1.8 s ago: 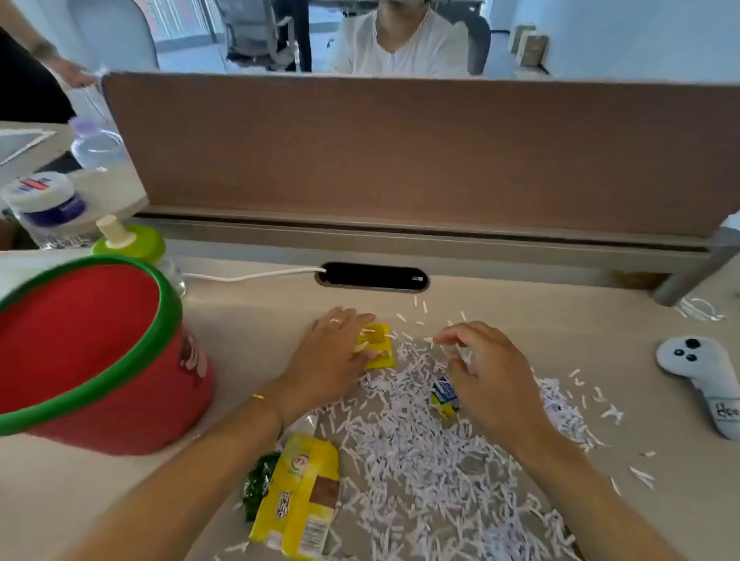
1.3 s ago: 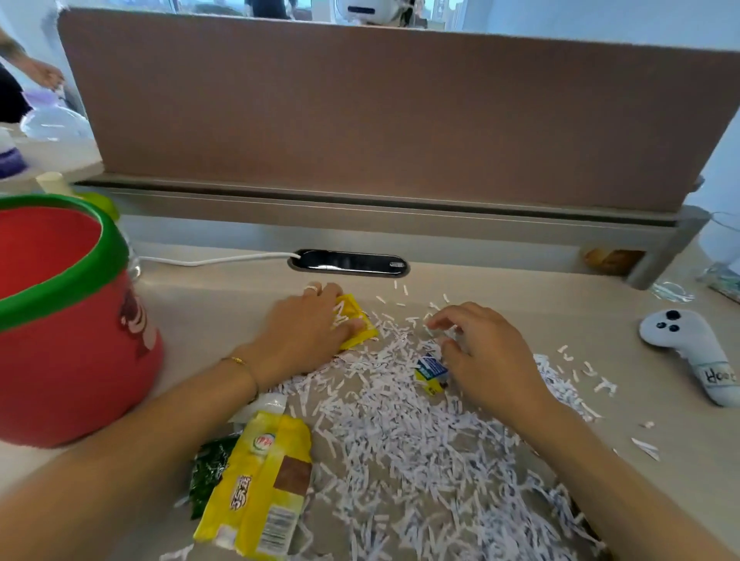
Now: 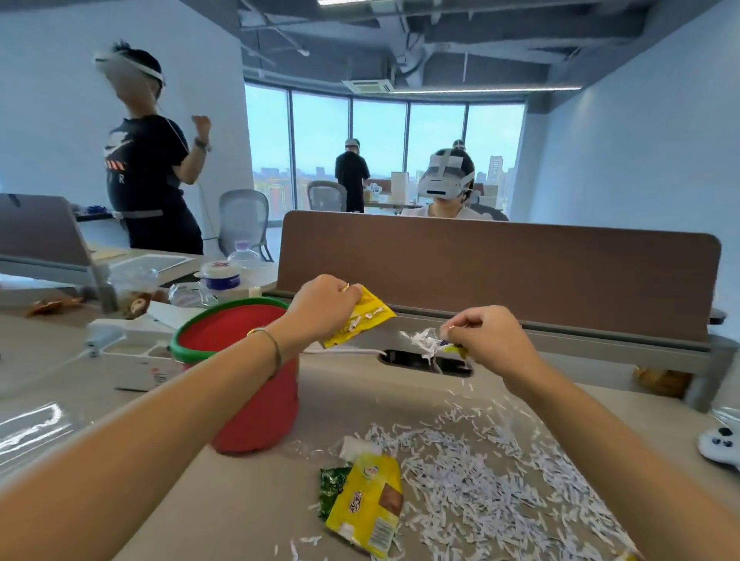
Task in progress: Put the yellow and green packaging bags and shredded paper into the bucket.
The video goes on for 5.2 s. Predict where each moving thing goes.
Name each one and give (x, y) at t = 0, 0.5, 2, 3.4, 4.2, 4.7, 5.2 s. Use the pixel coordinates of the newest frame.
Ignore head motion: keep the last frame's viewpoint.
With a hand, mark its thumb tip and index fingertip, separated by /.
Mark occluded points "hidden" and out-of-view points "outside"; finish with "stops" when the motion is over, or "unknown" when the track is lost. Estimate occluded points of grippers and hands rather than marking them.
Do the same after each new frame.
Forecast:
small yellow packet: (361, 316) (246, 309) hidden hidden hidden hidden hidden
small blue and yellow wrapper: (452, 348) (359, 302) hidden hidden hidden hidden hidden
large yellow snack bag: (368, 503) (368, 503) (368, 503) (308, 455) (305, 422) (279, 295) (242, 331)
green packet: (332, 489) (332, 489) (332, 489) (332, 489) (379, 435) (351, 318) (290, 303)
left hand: (356, 285)/(337, 307) (254, 280)/(232, 303) (217, 300)/(226, 304) (329, 498)/(323, 410) (331, 446)/(310, 405) (304, 313)/(284, 285) (256, 349)/(250, 309)
right hand: (447, 334)/(441, 340) (354, 290)/(351, 296) (247, 302)/(239, 306) (376, 439)/(365, 433) (372, 418)/(371, 416) (352, 302)/(351, 312) (294, 289)/(292, 292)

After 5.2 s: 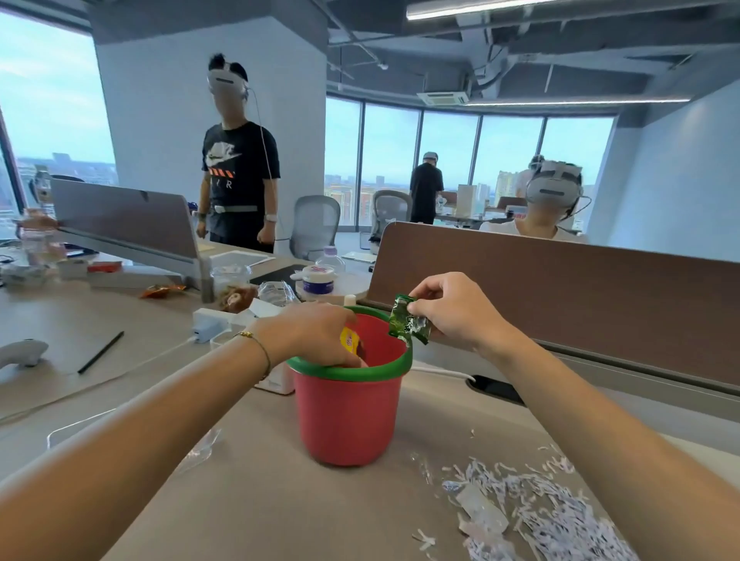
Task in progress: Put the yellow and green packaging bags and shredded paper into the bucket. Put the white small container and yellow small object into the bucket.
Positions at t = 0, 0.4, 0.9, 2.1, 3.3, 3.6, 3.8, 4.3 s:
green packet: (408, 320) (373, 344) hidden hidden hidden hidden hidden hidden
small white plastic container: (481, 508) (481, 508) (481, 508) (627, 522) (611, 425) (498, 331) (430, 301) hidden
yellow and black wrapper: outside outside outside outside (727, 454) (582, 360) (507, 336) (410, 308)
left hand: (368, 363)/(358, 320) (348, 321)/(336, 304) (416, 352)/(418, 343) (632, 521)/(610, 515) (617, 411)/(589, 421) (498, 319)/(489, 332) (421, 290)/(424, 301) (365, 316)/(368, 324)
right hand: (412, 305)/(410, 308) (373, 325)/(369, 322) (435, 339)/(424, 343) (726, 544)/(705, 537) (688, 423)/(686, 450) (563, 339)/(547, 359) (498, 323)/(487, 341) (418, 305)/(410, 324)

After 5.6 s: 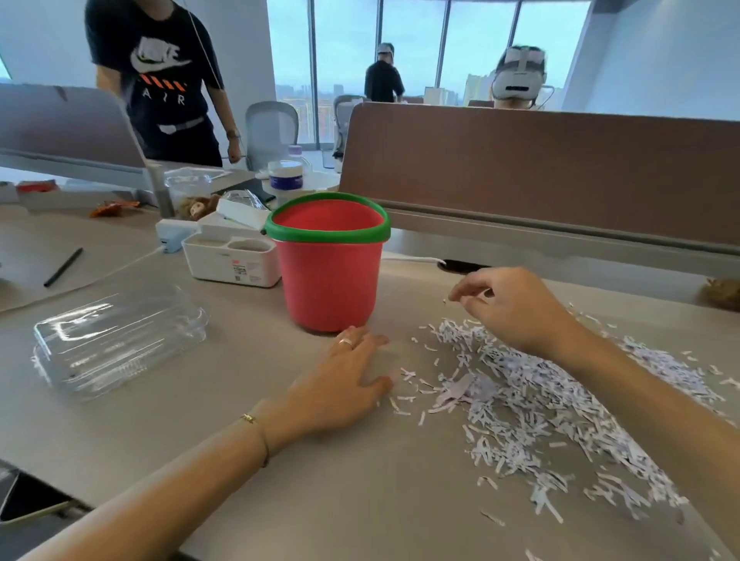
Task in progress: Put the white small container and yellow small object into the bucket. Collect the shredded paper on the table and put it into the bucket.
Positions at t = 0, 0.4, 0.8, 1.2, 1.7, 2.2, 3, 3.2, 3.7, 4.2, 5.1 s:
small translucent plastic cup: (468, 389) (484, 377) (499, 365) (489, 350) (496, 328) (494, 206) hidden hidden hidden hidden hidden
handful of shredded paper: hidden hidden (545, 369) (530, 367) (539, 342) (525, 228) (417, 176) (394, 170) (349, 208) hidden hidden
left hand: (394, 375)/(389, 341) (489, 377)/(469, 321) (504, 350)/(487, 349) (487, 327)/(466, 342) (486, 307)/(470, 329) (478, 186)/(463, 220) (352, 195)/(331, 223) (339, 192)/(333, 213) (285, 184)/(308, 181) (296, 188)/(318, 193) (494, 362)/(489, 314)
right hand: (465, 296)/(449, 301) (515, 332)/(501, 333) (534, 344)/(524, 330) (509, 367)/(509, 343) (525, 324)/(540, 347) (529, 204)/(545, 238) (415, 150)/(441, 177) (389, 144)/(414, 166) (320, 171)/(342, 194) (338, 199)/(323, 207) (525, 308)/(508, 310)

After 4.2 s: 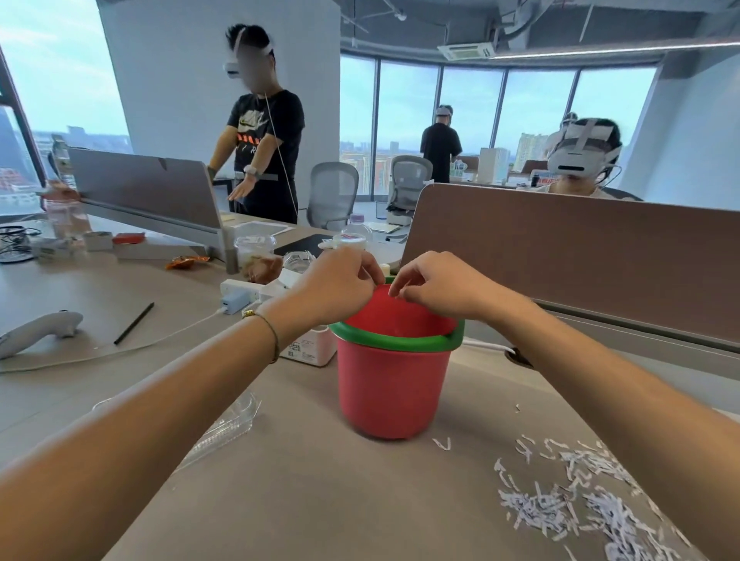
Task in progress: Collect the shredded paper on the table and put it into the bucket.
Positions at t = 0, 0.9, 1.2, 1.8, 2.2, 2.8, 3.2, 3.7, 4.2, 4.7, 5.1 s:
handful of shredded paper: hidden (597, 512) (597, 512) (629, 550) (619, 532) (599, 500) (596, 411) (531, 306) (420, 284) (395, 318) hidden
handful of shredded paper: hidden outside outside outside outside outside outside (640, 333) (518, 290) (476, 280) (428, 274)
left hand: (364, 280)/(386, 285) (603, 534)/(587, 452) (643, 520)/(621, 446) (681, 560)/(638, 555) (665, 524)/(617, 532) (643, 488)/(604, 508) (633, 398)/(599, 429) (544, 262)/(516, 295) (427, 251)/(411, 272) (413, 284)/(408, 300) (394, 272)/(400, 288)
right hand: (407, 292)/(389, 298) (643, 458)/(617, 454) (715, 523)/(686, 507) outside outside/(711, 553) (697, 522)/outside (691, 416)/(711, 456) (606, 287)/(620, 321) (500, 255)/(514, 288) (461, 246)/(479, 275) (417, 247)/(429, 271)

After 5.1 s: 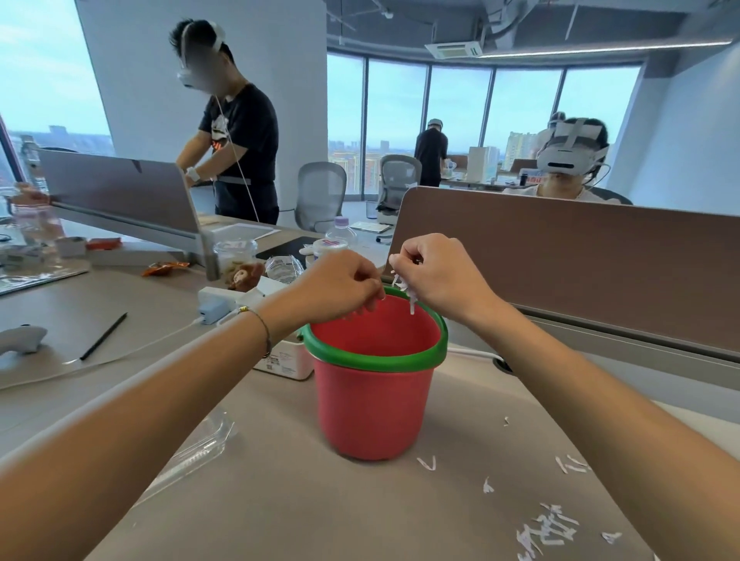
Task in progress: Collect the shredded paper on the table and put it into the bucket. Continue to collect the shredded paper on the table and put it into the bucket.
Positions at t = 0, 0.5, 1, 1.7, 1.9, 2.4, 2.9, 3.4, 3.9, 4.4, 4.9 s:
handful of shredded paper: (407, 288) (387, 320) hidden hidden hidden hidden hidden hidden hidden hidden hidden
pile of shredded paper: (549, 526) (549, 526) (549, 526) (549, 526) (549, 526) (549, 526) outside outside outside outside (597, 557)
left hand: (374, 283)/(381, 300) (354, 283)/(360, 296) (362, 282)/(368, 290) (455, 423)/(472, 412) (446, 510)/(462, 487) (557, 518)/(536, 457) (565, 468)/(551, 422) (617, 458)/(605, 421) outside outside outside
right hand: (397, 257)/(410, 282) (367, 273)/(389, 296) (375, 295)/(378, 309) (489, 388)/(474, 400) (506, 429)/(489, 442) (618, 496)/(591, 483) (627, 435)/(618, 406) (699, 511)/(666, 458) outside outside outside

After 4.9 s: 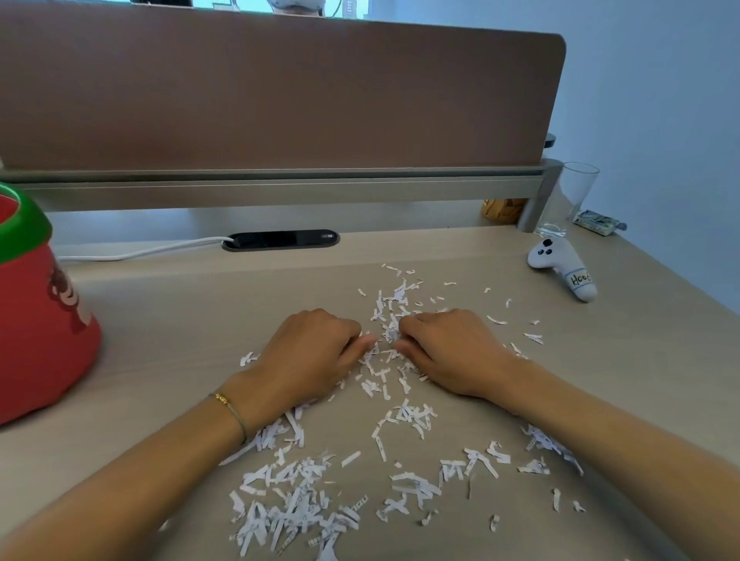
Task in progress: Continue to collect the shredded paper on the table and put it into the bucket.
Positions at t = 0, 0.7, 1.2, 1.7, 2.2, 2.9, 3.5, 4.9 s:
handful of shredded paper: (353, 347) (281, 240) (20, 129) outside hidden hidden hidden hidden
handful of shredded paper: (410, 341) (366, 236) (131, 140) outside outside hidden hidden hidden
pile of shredded paper: (382, 434) (382, 434) (382, 434) (382, 434) (382, 434) (382, 434) (382, 434) (453, 388)
left hand: (374, 333)/(340, 354) (295, 214)/(271, 256) (49, 73)/(22, 152) outside outside outside outside (449, 420)/(412, 317)
right hand: (394, 337)/(416, 343) (343, 213)/(370, 247) (107, 97)/(161, 151) outside outside outside (13, 225)/(10, 250) (497, 410)/(505, 349)

